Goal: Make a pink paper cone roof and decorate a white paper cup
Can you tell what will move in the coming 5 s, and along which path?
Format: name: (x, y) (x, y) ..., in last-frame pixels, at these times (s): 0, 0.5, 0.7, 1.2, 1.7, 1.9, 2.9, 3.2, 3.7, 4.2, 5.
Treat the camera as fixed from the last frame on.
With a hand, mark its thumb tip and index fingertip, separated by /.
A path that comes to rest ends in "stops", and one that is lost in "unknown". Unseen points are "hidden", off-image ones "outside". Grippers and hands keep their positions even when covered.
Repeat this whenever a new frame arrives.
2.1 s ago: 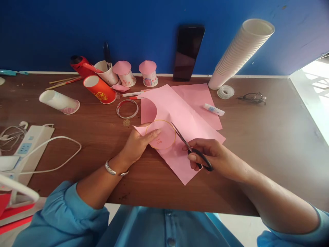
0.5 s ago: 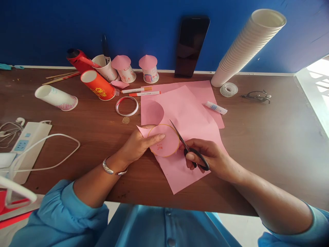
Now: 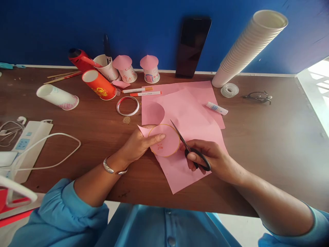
pink paper sheet with curved cutouts: (185, 137) (184, 138) (183, 138) (181, 138) (179, 142) (179, 144) (174, 151) (174, 155) (174, 157) stops
pink paper circle: (164, 140) (163, 140) (163, 140) (161, 140) (160, 141) (160, 141) (155, 138) (156, 142) stops
left hand: (166, 136)/(168, 131) (167, 136)/(169, 131) (166, 135)/(168, 131) (166, 135)/(168, 124) (164, 135)/(168, 129) (165, 135)/(169, 127) (162, 130)/(164, 121) (163, 135)/(166, 125) (164, 136)/(166, 127) (163, 134)/(162, 137) (163, 135)/(162, 135)
right hand: (185, 155)/(187, 159) (186, 155)/(190, 162) (185, 155)/(188, 161) (185, 156)/(186, 160) (185, 157)/(187, 161) (186, 158)/(187, 162) (185, 159)/(182, 160) (183, 162)/(180, 160) (183, 164)/(176, 158) (184, 161)/(178, 160) (183, 162)/(181, 162)

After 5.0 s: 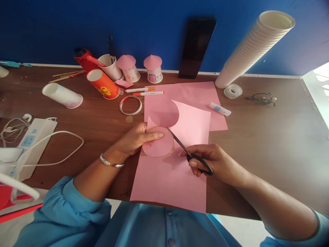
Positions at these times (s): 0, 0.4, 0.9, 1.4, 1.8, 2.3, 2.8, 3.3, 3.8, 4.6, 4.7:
black-handled scissors: (188, 153) (187, 153) (187, 153) (187, 154) (187, 155) (205, 132) (197, 131) (186, 191) (197, 167) (191, 133) (193, 130)
pink paper sheet with curved cutouts: (174, 158) (174, 161) (173, 162) (172, 165) (171, 165) (175, 166) (175, 166) (182, 164) (180, 153) (198, 137) (200, 135)
pink paper circle: (158, 141) (159, 144) (158, 144) (157, 145) (155, 146) (148, 124) (144, 118) (158, 127) (176, 128) (150, 119) (152, 120)
left hand: (166, 135)/(165, 135) (165, 137)/(167, 130) (166, 137)/(167, 134) (165, 137)/(157, 143) (164, 138)/(158, 142) (152, 116)/(150, 119) (146, 114)/(143, 114) (160, 119)/(162, 120) (183, 124)/(189, 118) (155, 113)/(158, 112) (157, 114)/(160, 113)
right hand: (186, 163)/(183, 162) (186, 164)/(186, 164) (186, 163)/(185, 165) (185, 164)/(181, 162) (185, 165)/(179, 162) (198, 142)/(201, 130) (207, 139)/(199, 131) (196, 189)/(186, 179) (205, 167)/(194, 163) (205, 136)/(192, 128) (204, 133)/(192, 125)

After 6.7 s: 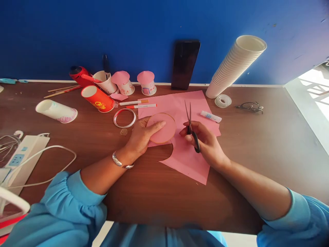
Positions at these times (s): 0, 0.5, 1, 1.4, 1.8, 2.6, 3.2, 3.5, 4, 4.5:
black-handled scissors: (190, 127) (181, 138) stops
left hand: (168, 122)/(166, 120) (169, 126)/(170, 127) (169, 127)/(168, 129) (169, 127)/(168, 130) (169, 127)/(169, 129) (169, 127)/(171, 126) (168, 126)/(169, 126) (166, 125)/(167, 127) (163, 120)/(158, 129) (162, 119)/(158, 129)
right hand: (182, 136)/(183, 127) (175, 149)/(177, 146) (177, 145)/(179, 148) (178, 143)/(177, 145) (177, 143)/(177, 146) (178, 142)/(178, 147) (178, 143)/(174, 142) stops

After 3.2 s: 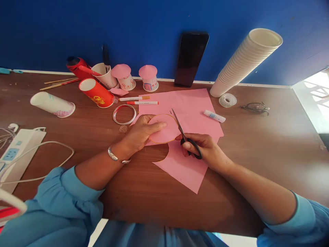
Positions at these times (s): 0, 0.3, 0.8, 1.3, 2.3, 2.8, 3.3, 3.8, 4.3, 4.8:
black-handled scissors: (184, 136) (184, 136) (184, 138) (183, 138) (183, 138) (183, 138) (182, 139) (181, 140) stops
pink paper circle: (163, 128) (162, 128) (160, 128) (160, 128) (159, 128) (157, 127) (156, 128) stops
left hand: (171, 125)/(171, 124) (169, 124)/(169, 126) (165, 118)/(160, 127) (165, 117)/(160, 128) (165, 118)/(158, 128) (164, 118)/(159, 126) (164, 118)/(159, 124) (162, 118)/(159, 124) (162, 121)/(157, 128) (164, 122)/(157, 129)
right hand: (181, 143)/(175, 142) (181, 143)/(176, 142) (181, 144)/(176, 143) (181, 144)/(175, 143) (181, 145)/(175, 145) (179, 146)/(175, 145) (180, 147)/(174, 146) (179, 149)/(174, 146) stops

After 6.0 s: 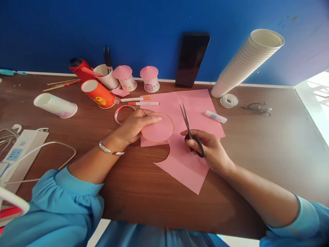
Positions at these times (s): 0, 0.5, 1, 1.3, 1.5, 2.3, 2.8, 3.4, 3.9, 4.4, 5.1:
black-handled scissors: (190, 132) (196, 128) (187, 134) (183, 140) (183, 141) (182, 141) (183, 143) (192, 132) (195, 129) (196, 126) (191, 128)
pink paper circle: (157, 127) (172, 132) (168, 141) (164, 143) (162, 143) (160, 145) (159, 145) (174, 133) (172, 141) (168, 126) (165, 121)
left hand: (164, 118)/(162, 124) (178, 134)/(176, 125) (175, 128)/(174, 133) (171, 131)/(175, 134) (170, 133)/(176, 134) (170, 134)/(173, 137) (171, 135)/(172, 137) (176, 127)/(171, 124) (179, 141)/(178, 137) (170, 123)/(165, 122) (166, 117)/(164, 115)
right hand: (185, 139)/(181, 136) (186, 138)/(187, 129) (179, 145)/(180, 135) (183, 147)/(180, 138) (183, 147)/(179, 139) (182, 148)/(180, 143) (181, 150)/(179, 145) (183, 142)/(185, 136) (183, 143)/(185, 131) (185, 136)/(188, 125) (183, 139)/(189, 129)

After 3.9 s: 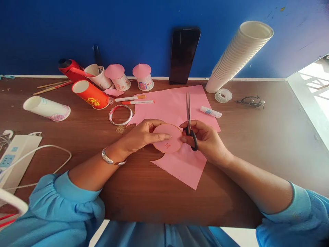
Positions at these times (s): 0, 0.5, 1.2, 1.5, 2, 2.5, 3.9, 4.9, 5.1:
black-handled scissors: (189, 126) (190, 122) (186, 124) (184, 126) (187, 135) (185, 137) stops
pink paper circle: (168, 138) (163, 123) (160, 119) (157, 116) (153, 112) (156, 112) (162, 118) stops
left hand: (174, 137)/(173, 134) (165, 120)/(160, 120) (160, 114)/(159, 113) (158, 114)/(158, 110) (155, 112)/(155, 108) (157, 113)/(158, 108) (164, 119)/(158, 117) (162, 119)/(161, 112) (162, 119)/(160, 112)
right hand: (178, 140)/(180, 128) (180, 133)/(183, 122) (178, 135)/(185, 125) (177, 137)/(183, 128) (183, 145)/(186, 138) (180, 149)/(184, 141) (179, 148)/(177, 139) stops

